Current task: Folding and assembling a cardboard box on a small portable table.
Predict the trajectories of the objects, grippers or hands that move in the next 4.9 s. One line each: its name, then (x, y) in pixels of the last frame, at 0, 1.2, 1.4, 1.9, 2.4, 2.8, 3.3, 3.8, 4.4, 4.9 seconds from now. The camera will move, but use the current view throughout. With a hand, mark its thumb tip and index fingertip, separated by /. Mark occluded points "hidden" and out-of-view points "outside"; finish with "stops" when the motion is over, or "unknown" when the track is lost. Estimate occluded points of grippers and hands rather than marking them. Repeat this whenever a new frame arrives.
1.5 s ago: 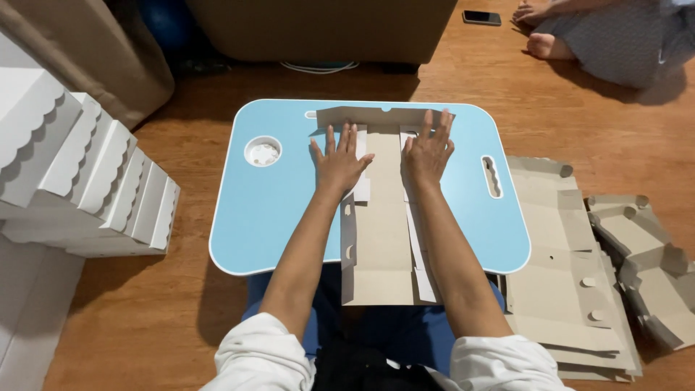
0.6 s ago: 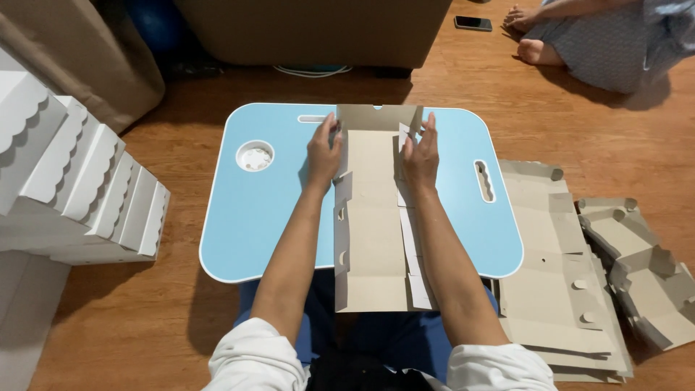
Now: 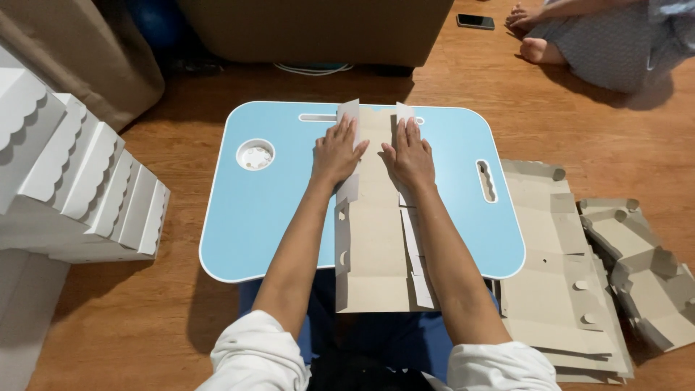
left hand: (368, 140)/(354, 121) (378, 144)/(358, 119) (378, 143)/(358, 118) (378, 145)/(361, 118) (290, 203)/(277, 163) (355, 307)/(346, 274) (348, 295)/(362, 284) (336, 265)/(333, 261) (322, 250)/(325, 234) (327, 247)/(327, 224)
right hand: (383, 142)/(401, 121) (378, 134)/(398, 120) (377, 135)/(396, 119) (378, 135)/(394, 119) (453, 134)/(452, 117) (412, 305)/(433, 263) (419, 300)/(419, 287) (432, 297)/(436, 286) (420, 295)/(439, 267) (476, 248)/(441, 227)

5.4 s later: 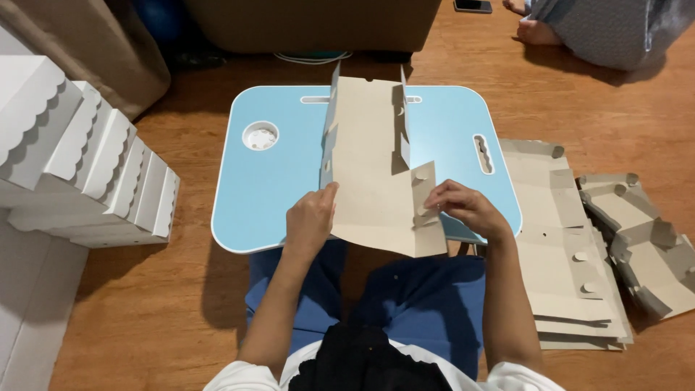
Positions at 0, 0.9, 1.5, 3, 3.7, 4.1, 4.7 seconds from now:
brown and white cardboard box blank: (371, 165) (378, 157) (383, 163) (386, 172) (379, 165) (365, 153) (375, 163)
left hand: (330, 208)/(333, 187) (328, 207)/(330, 188) (328, 203)/(323, 205) (306, 177)/(310, 175) (297, 175)/(301, 172) (316, 202)/(320, 196) (317, 208)/(321, 202)
right hand: (439, 209)/(425, 206) (433, 223)/(449, 218) (441, 240)/(430, 238) (405, 254)/(398, 258) (404, 240)/(401, 237) (425, 219)/(444, 198) (419, 231)/(414, 222)

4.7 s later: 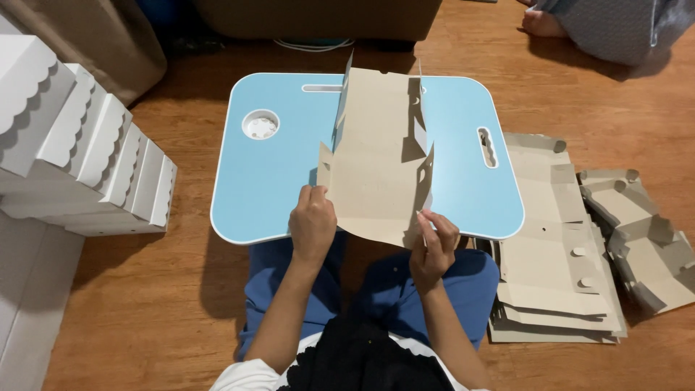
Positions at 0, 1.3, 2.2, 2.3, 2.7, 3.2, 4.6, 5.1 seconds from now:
brown and white cardboard box blank: (379, 153) (357, 137) (349, 136) (349, 137) (344, 134) (342, 130) (362, 116) (363, 113)
left hand: (318, 199)/(322, 192) (317, 181)/(311, 168) (395, 188)/(389, 193) (396, 188)/(391, 192) (394, 189)/(390, 191) (388, 183)/(383, 167) (395, 165)/(397, 169) (402, 161)/(400, 167)
right hand: (422, 224)/(418, 214) (415, 184)/(423, 193) (403, 193)/(417, 175) (401, 193)/(416, 174) (395, 188)/(407, 177) (387, 175)/(399, 170) (411, 165)/(416, 168) (406, 167)/(413, 162)

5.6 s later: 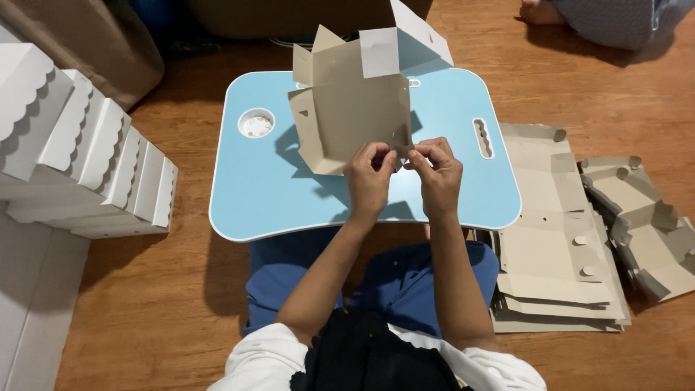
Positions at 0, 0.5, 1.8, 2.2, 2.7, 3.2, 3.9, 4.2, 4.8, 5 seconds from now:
brown and white cardboard box blank: (356, 103) (351, 107) (368, 131) (368, 130) (371, 120) (378, 116) (370, 120) (365, 120) stops
left hand: (395, 152)/(392, 152) (400, 155)/(397, 148) (360, 190)/(363, 185) (365, 196)/(360, 192) (369, 174)/(366, 163) (388, 169)/(388, 156) (378, 171)/(377, 157) (371, 168)/(369, 156) (356, 173)/(354, 162) (356, 174)/(355, 164)
right hand: (409, 151)/(406, 152) (405, 152)/(407, 144) (380, 203)/(384, 184) (381, 196)/(375, 186) (400, 176)/(400, 164) (411, 174)/(413, 166) (403, 173)/(402, 162) (394, 172)/(392, 161) (369, 172)/(369, 157) (366, 172)/(363, 159)

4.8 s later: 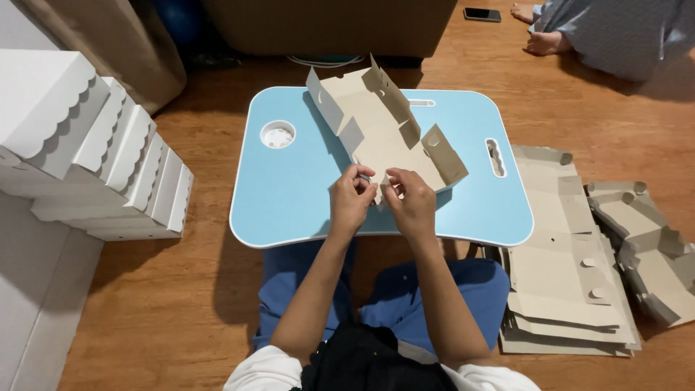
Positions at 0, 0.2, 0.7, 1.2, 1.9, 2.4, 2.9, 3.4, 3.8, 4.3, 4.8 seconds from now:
brown and white cardboard box blank: (382, 133) (382, 133) (384, 131) (382, 131) (385, 131) (381, 144) (385, 147) (390, 147) (381, 143) (378, 148) (381, 151)
left hand: (375, 186)/(373, 176) (375, 187)/(374, 177) (374, 189)/(372, 174) (373, 185)/(361, 166) (367, 178)/(364, 185) (364, 198)/(342, 178) (350, 203)/(353, 201) (380, 171)/(374, 157) (416, 128)/(406, 127) (412, 158)/(416, 152) (410, 171)/(417, 164)
right hand: (388, 185)/(389, 171) (385, 185)/(383, 173) (382, 181)/(383, 173) (379, 190)/(375, 181) (363, 200)/(357, 186) (424, 186)/(422, 168) (439, 201)/(444, 177) (449, 172)/(452, 164) (435, 168)/(435, 167) (432, 173)/(428, 175) (423, 174)/(423, 177)

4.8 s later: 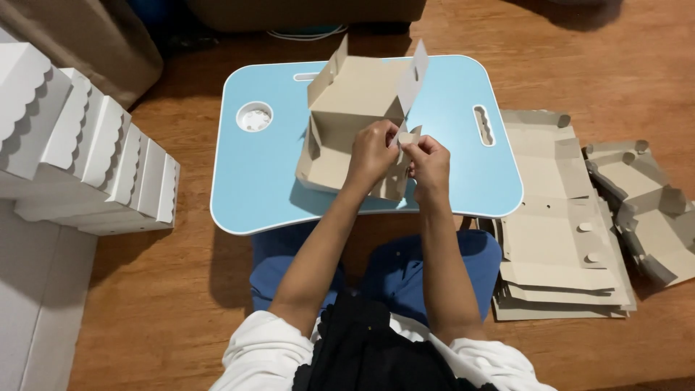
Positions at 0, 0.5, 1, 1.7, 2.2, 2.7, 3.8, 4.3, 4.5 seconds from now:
brown and white cardboard box blank: (358, 124) (351, 126) (354, 121) (355, 117) (353, 113) (352, 127) (373, 138) (379, 135) (379, 127)
left hand: (391, 143)/(397, 135) (383, 147)/(389, 133) (385, 148)/(391, 130) (389, 144)/(393, 126) (388, 144)/(395, 127) (400, 161)/(403, 136) (326, 145)/(321, 158) (329, 138)/(334, 149) (339, 133)/(343, 146)
right hand: (404, 146)/(404, 149) (394, 145)/(396, 148) (392, 145)/(394, 147) (391, 143)/(393, 144) (397, 139)/(396, 142) (402, 134)/(401, 142) (330, 144)/(333, 154) (356, 152)/(356, 142) (368, 150)/(369, 138)

